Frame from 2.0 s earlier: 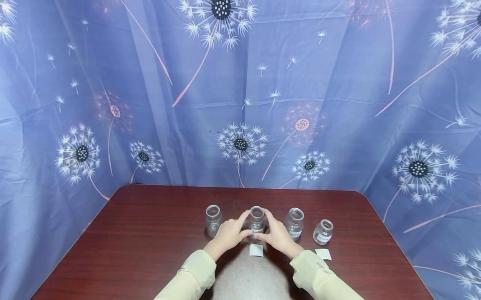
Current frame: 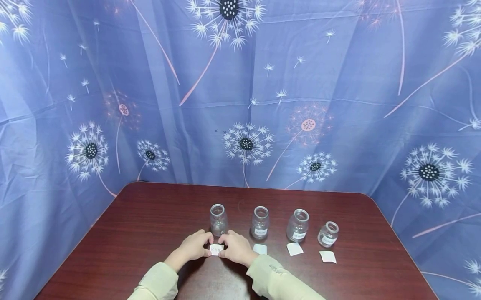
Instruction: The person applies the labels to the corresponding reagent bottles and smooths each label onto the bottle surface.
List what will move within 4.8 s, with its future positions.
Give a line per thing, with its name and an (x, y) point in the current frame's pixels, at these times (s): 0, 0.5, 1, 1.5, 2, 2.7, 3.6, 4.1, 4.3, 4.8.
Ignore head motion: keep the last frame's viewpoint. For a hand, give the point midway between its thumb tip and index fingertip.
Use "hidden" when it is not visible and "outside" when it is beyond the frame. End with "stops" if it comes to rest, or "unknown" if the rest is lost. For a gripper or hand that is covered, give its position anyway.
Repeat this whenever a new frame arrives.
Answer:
left hand: (213, 251) (213, 250) (216, 240) (218, 239) (216, 240) (220, 243) (221, 246) stops
right hand: (221, 250) (223, 251) (227, 244) (226, 245) (226, 239) (227, 241) (229, 242) (230, 245) stops

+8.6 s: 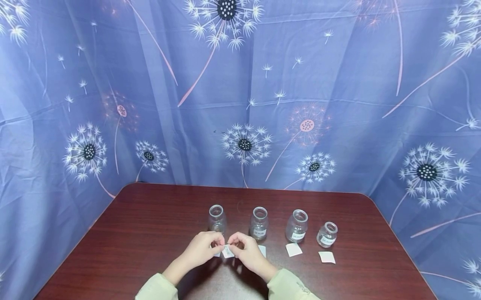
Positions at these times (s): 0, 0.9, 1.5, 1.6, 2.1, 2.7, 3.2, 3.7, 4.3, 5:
white printed adhesive label: (228, 252) (218, 238) (217, 234) stops
left hand: (225, 247) (214, 242) (213, 237) (213, 237) (213, 234) (213, 234) (212, 231) (214, 221) stops
right hand: (232, 246) (227, 239) (225, 234) (225, 234) (225, 231) (226, 230) (228, 227) (222, 223) stops

